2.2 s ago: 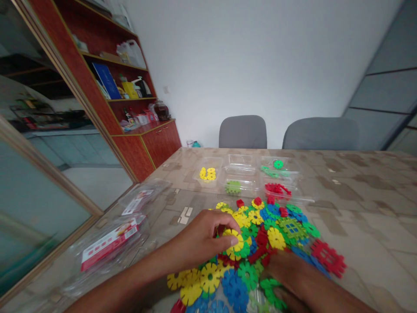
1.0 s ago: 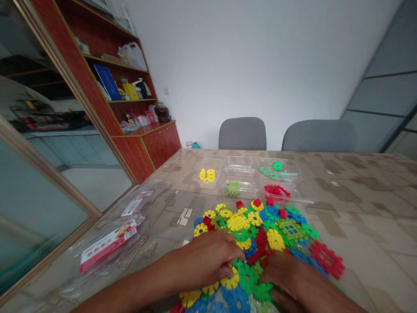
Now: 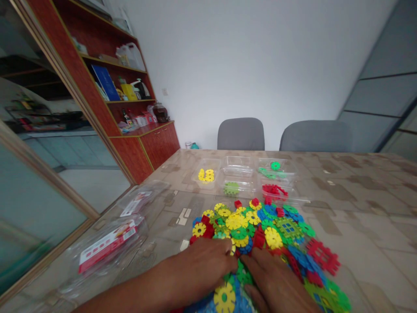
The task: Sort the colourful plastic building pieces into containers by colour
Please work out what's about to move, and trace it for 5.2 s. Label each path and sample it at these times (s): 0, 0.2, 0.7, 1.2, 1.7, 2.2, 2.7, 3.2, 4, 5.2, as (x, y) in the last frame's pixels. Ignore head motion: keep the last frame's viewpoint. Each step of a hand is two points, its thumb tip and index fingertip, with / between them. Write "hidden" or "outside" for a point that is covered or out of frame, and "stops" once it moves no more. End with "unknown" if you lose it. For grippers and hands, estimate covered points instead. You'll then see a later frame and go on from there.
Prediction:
bunch of green flower discs: (242, 273) (242, 274) (242, 276) (246, 257) (250, 250) (248, 249) (246, 167) (236, 168) stops
left hand: (226, 284)/(228, 280) (225, 300)/(228, 283) (232, 289)/(235, 276) (238, 259)/(236, 253) (243, 251)/(238, 243) (245, 252)/(240, 239) (228, 206)/(227, 196) (224, 211)/(229, 210) (235, 239)/(231, 240) (239, 267)/(244, 242)
right hand: (252, 287)/(235, 265) (255, 287)/(237, 266) (254, 285)/(256, 278) (247, 273)/(253, 263) (251, 256)/(254, 251) (243, 246)/(245, 246) (243, 165)/(245, 167) (254, 178)/(254, 180) (253, 245)/(237, 231) (248, 239)/(242, 243)

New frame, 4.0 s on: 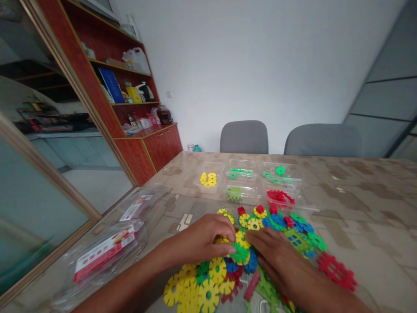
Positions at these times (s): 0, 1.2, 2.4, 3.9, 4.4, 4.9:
bunch of green flower discs: hidden (248, 251) (255, 266) (252, 253) (254, 210) (240, 173)
left hand: (240, 251)/(235, 252) (243, 282)/(249, 254) outside (241, 262)/(243, 251) (236, 231)/(237, 220) (209, 239)/(215, 228)
right hand: (258, 257)/(241, 240) (252, 250)/(247, 255) (258, 272)/(248, 255) (249, 251)/(246, 254) (251, 205)/(253, 207) (260, 177)/(258, 178)

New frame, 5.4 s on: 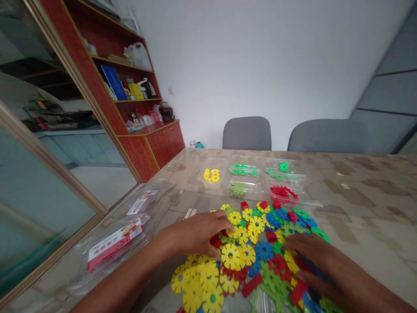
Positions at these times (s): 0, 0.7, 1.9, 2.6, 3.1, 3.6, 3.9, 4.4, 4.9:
bunch of yellow flower discs: (202, 278) (205, 280) (191, 296) (199, 295) (197, 296) (200, 296) (224, 292) (231, 276) (224, 293)
left hand: (218, 260)/(234, 237) (213, 270)/(220, 265) (181, 310)/(200, 288) outside/(207, 284) (196, 312)/(191, 301) outside/(193, 301) (214, 307)/(209, 287) (227, 287)/(227, 270) (214, 284)/(216, 273)
right hand: (295, 269)/(282, 250) (283, 276)/(276, 271) (244, 255)/(245, 273) outside/(220, 290) outside outside (257, 302)/(252, 292) (238, 284)/(243, 281) (241, 308)/(223, 286)

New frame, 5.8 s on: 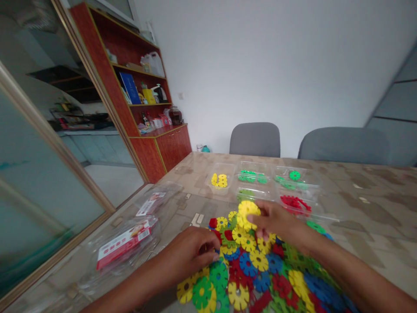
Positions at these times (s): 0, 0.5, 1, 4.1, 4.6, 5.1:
bunch of yellow flower discs: (248, 215) (221, 181) stops
left hand: (218, 258)/(217, 258) (192, 260)/(204, 238) (213, 262)/(222, 244) (184, 304)/(207, 279) (186, 293)/(198, 276) (193, 311)/(201, 280)
right hand: (244, 231)/(255, 232) (244, 191)/(244, 193) unknown

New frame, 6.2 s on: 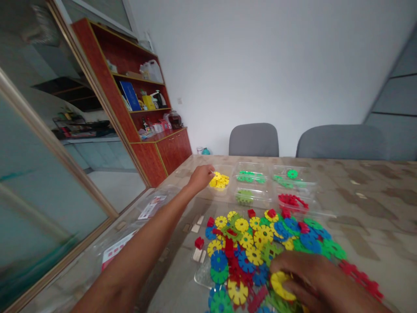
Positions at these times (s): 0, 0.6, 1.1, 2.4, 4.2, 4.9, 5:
bunch of yellow flower discs: hidden (278, 277) (300, 277) (302, 281) outside (263, 296) (254, 266)
left hand: (222, 173)/(221, 170) (244, 253)/(250, 251) outside/(259, 295) (249, 293)/(249, 297) outside (255, 307)/(256, 287) (246, 267)/(245, 251)

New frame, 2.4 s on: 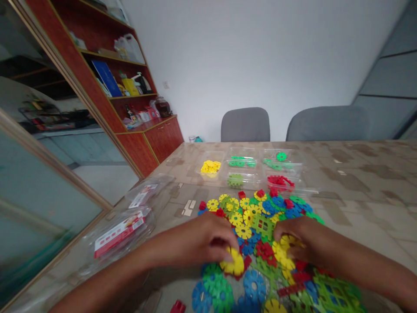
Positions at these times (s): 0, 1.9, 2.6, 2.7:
bunch of yellow flower discs: (285, 250) (272, 304) (249, 266) (241, 241)
left hand: (236, 264)/(237, 267) outside/(238, 305) (242, 275)/(244, 258) (235, 243)/(234, 229)
right hand: (293, 255)/(279, 250) outside/(271, 301) (264, 276)/(255, 257) (264, 261)/(255, 242)

